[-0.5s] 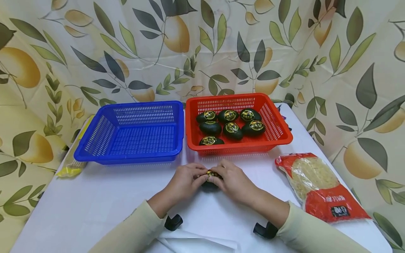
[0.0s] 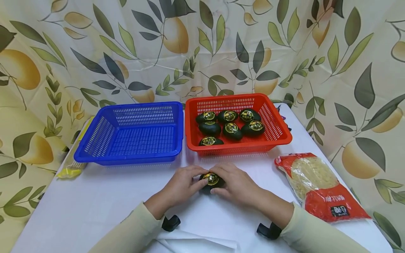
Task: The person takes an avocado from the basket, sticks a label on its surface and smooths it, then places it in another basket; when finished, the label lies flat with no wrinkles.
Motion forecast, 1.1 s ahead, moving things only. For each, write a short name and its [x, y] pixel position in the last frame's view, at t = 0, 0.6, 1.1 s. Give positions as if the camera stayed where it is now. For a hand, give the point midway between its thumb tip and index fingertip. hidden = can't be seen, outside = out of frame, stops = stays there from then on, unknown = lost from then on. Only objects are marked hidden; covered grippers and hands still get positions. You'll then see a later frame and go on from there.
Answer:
dark green avocado with gold label: [211, 181] [208, 181] [236, 130]
left hand: [216, 177] [207, 155] [209, 148]
right hand: [216, 182] [213, 181] [235, 134]

